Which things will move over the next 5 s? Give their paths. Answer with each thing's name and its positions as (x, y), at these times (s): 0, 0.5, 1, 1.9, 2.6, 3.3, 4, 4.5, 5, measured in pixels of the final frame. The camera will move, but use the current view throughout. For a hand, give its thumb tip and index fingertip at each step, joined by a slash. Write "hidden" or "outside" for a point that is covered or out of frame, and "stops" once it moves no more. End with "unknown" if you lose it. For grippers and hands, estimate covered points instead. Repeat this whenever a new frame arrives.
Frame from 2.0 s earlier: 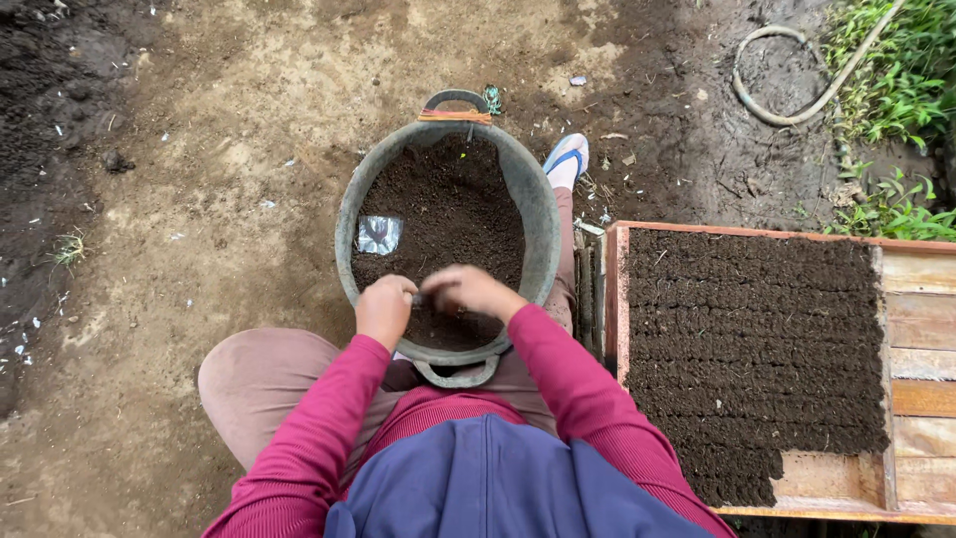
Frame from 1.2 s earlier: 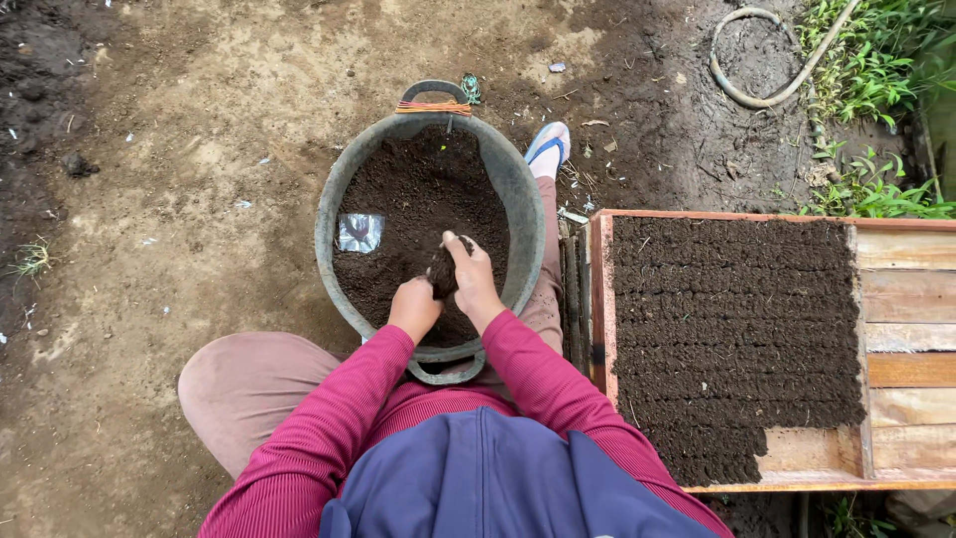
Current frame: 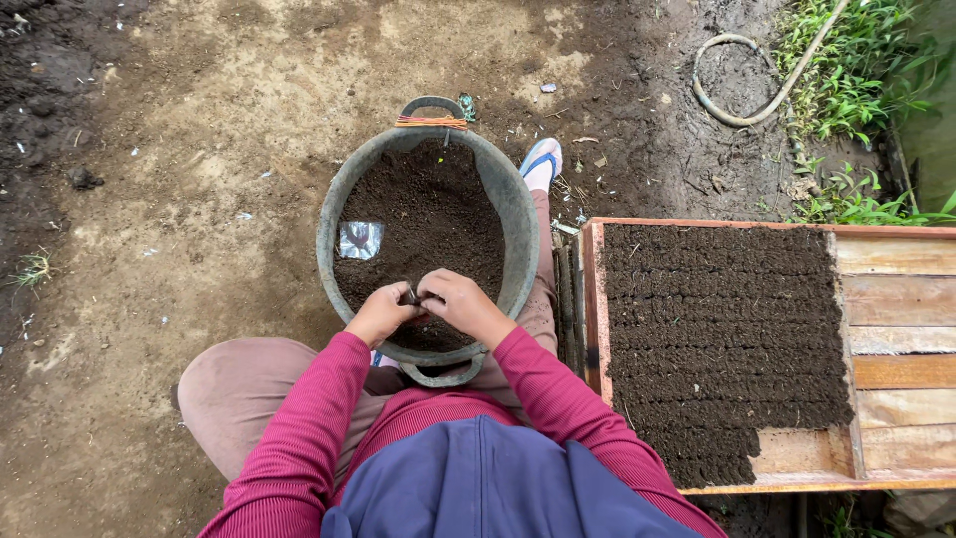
small clear plastic seedling bag: (411, 296) (416, 306) (421, 294) (798, 458) hidden hidden hidden hidden hidden
small clear plastic seedling bag: hidden hidden hidden hidden hidden (337, 227) (414, 306) (409, 309) (406, 286)
left hand: (423, 309)/(424, 296) (436, 314)/(432, 310) (444, 302)/(439, 286) (673, 458)/(702, 434) (451, 308)/(459, 293) (316, 230)/(318, 241) (404, 293)/(403, 286) (411, 293)/(402, 296) (393, 281)/(398, 283)
right hand: (424, 303)/(420, 296) (455, 309)/(453, 306) (433, 265)/(416, 241) (798, 471)/(810, 463) (760, 439)/(755, 458) (672, 338)/(702, 313) (417, 295)/(414, 300) (418, 314)/(414, 306) (422, 289)/(411, 288)

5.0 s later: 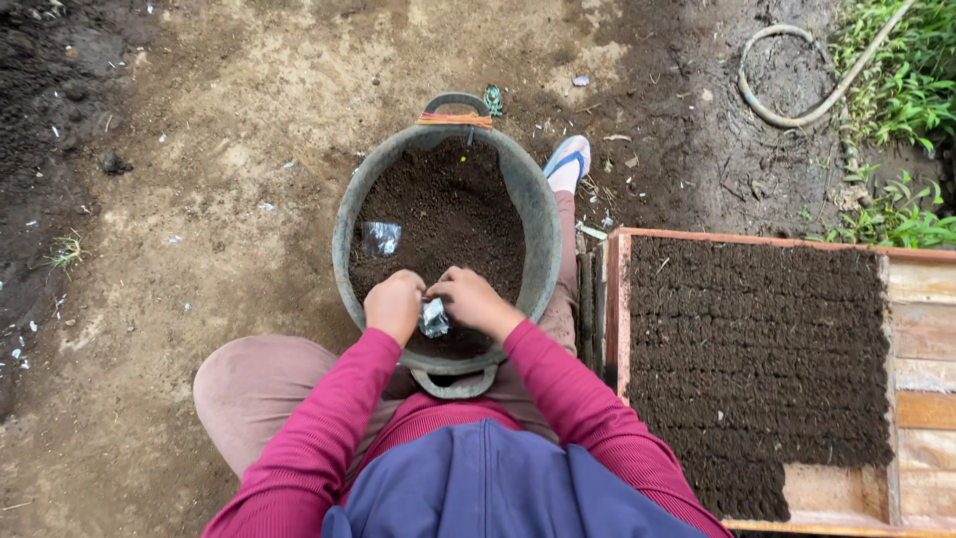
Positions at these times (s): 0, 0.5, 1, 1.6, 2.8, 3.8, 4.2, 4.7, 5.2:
small clear plastic seedling bag: (429, 296) (437, 273) (450, 272) (451, 273) (803, 472) hidden hidden hidden hidden
small clear plastic seedling bag: (433, 318) (435, 323) (435, 323) (435, 323) (435, 323) (450, 310) (442, 318) (436, 288) (421, 284)
left hand: (417, 290)/(421, 292) (428, 276)/(434, 271) (445, 285)/(441, 280) (445, 283)/(451, 263) (647, 437)/(667, 428) (447, 304)/(446, 293) (441, 310)/(435, 307) (428, 294)/(424, 295) (406, 285)/(417, 281)
right hand: (445, 301)/(434, 299) (434, 273)/(442, 263) (463, 219)/(452, 234) (448, 297)/(445, 244) (796, 471)/(803, 463) (458, 298)/(463, 294) (451, 314)/(447, 311) (435, 301)/(438, 301) (447, 271)/(439, 269)

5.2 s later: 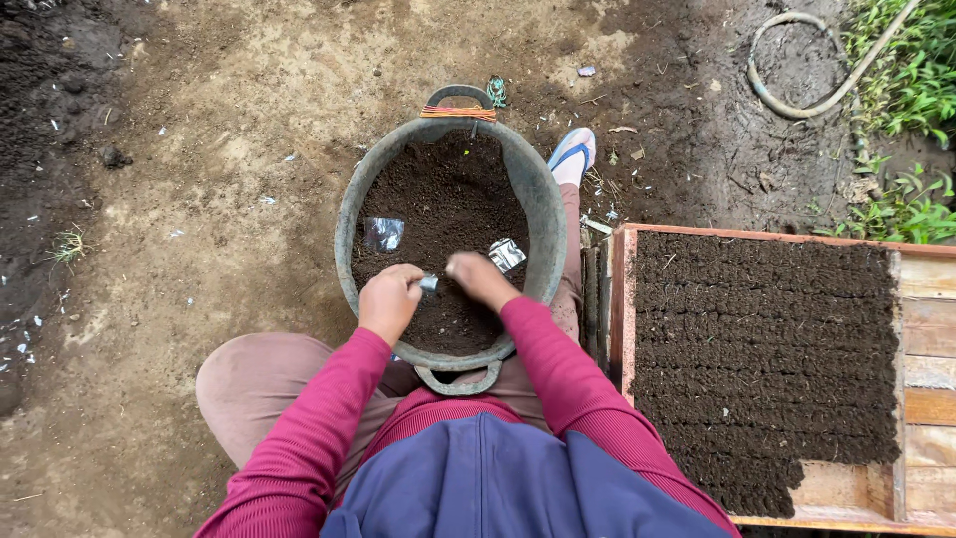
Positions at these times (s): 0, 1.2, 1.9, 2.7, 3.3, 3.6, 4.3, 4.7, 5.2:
small clear plastic seedling bag: (427, 282) (445, 288) (435, 297) (442, 285) (831, 480) (793, 479) hidden hidden hidden
small clear plastic seedling bag: (506, 254) (506, 254) (506, 254) (506, 254) (506, 254) (506, 254) (506, 254) (486, 264) (459, 277)
left hand: (413, 285)/(423, 281) (443, 301)/(437, 294) (446, 315)/(450, 292) (467, 310)/(458, 283) (690, 486)/(742, 474) (664, 459)/(703, 455) (479, 299)/(482, 281) (442, 297)/(448, 283) (456, 294)/(455, 280)
right hand: (454, 271)/(445, 268) (453, 277)/(438, 282) (466, 327)/(464, 311) (459, 297)/(455, 286) (836, 498)/(856, 493) (806, 496)/(815, 491) (625, 299)/(622, 307) (491, 250)/(494, 254) (464, 278)/(465, 268)

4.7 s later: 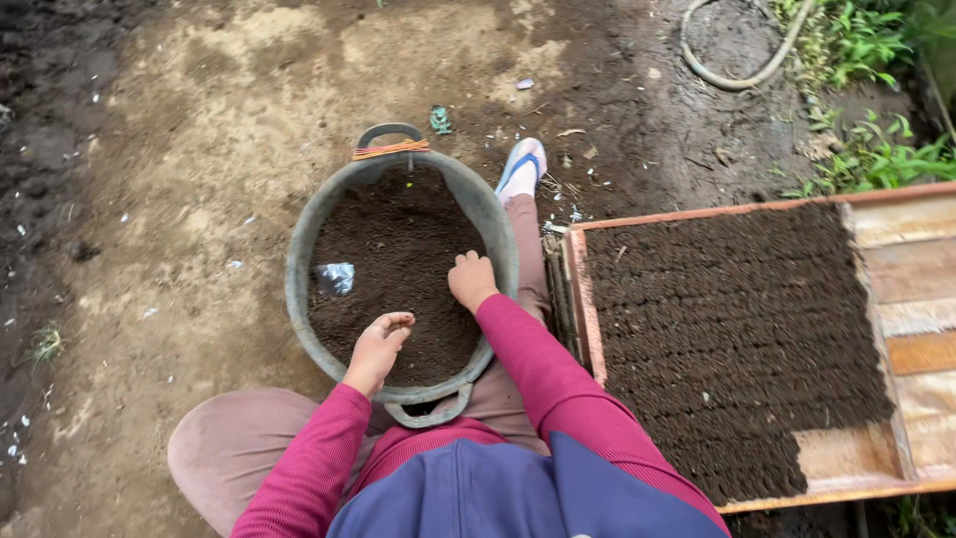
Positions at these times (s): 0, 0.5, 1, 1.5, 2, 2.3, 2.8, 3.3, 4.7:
small clear plastic seedling bag: (453, 291) (427, 309) (426, 332) (407, 337) (399, 324) (379, 316) (418, 323) (421, 319) (808, 433)
left hand: (407, 333)/(411, 317) (422, 327)/(419, 313) (409, 327)/(408, 327) (391, 331)/(388, 339) (385, 325)/(389, 328) (363, 319)/(371, 310) (406, 334)/(409, 327) (418, 340)/(418, 335) (623, 427)/(633, 408)
right hand: (456, 277)/(460, 280) (425, 311)/(426, 301) (419, 324)/(420, 319) (393, 336)/(398, 337) (389, 332)/(394, 334) (392, 289)/(394, 277) (406, 291)/(406, 295) (400, 281)/(396, 306) (807, 442)/(814, 448)

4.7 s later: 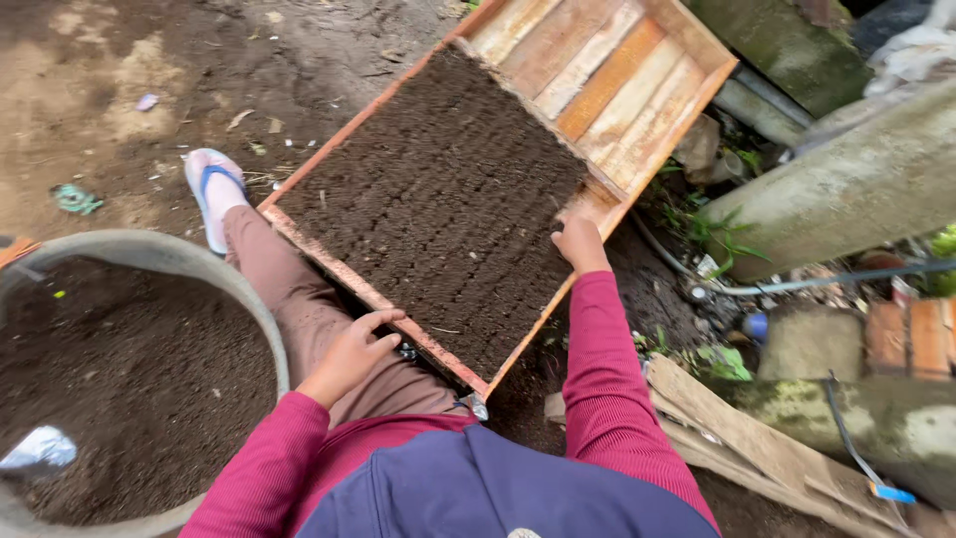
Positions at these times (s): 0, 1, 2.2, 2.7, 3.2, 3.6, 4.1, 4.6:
small clear plastic seedling bag: (39, 450) (44, 443) (155, 418) (160, 416) (183, 405) (154, 415) (160, 413) (519, 226)
left hand: (400, 338)/(404, 315) (19, 452)/(23, 452) (155, 419)/(150, 431) (145, 437)/(151, 419) (187, 419)/(186, 422) (184, 421)/(180, 418) (159, 443)/(138, 422) (371, 340)/(376, 319)
right hand: (552, 234)/(560, 234) (224, 283)/(218, 262) (137, 439)/(146, 433) (206, 420)/(205, 404) (112, 359)/(125, 380) (85, 420)/(82, 424) (158, 425)/(134, 413) (518, 241)/(513, 221)

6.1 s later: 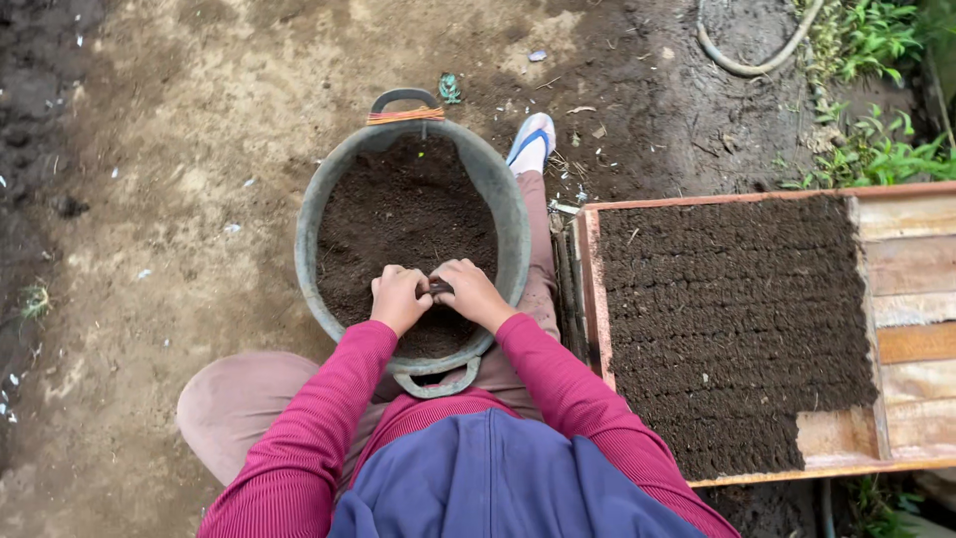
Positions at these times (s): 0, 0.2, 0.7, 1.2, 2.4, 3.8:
small clear plastic seedling bag: (436, 287) (432, 297) (428, 303) (370, 299) (424, 295) (418, 291)
left hand: (426, 299)/(422, 293) (424, 289)/(423, 273) (417, 328)/(418, 314) (349, 308)/(361, 298) (433, 316)/(424, 309) (444, 308)/(438, 287)
right hand: (433, 299)/(432, 279) (430, 285)/(437, 289) (442, 308)/(439, 306) (372, 278)/(363, 257) (411, 266)/(403, 276) (418, 268)/(404, 246)

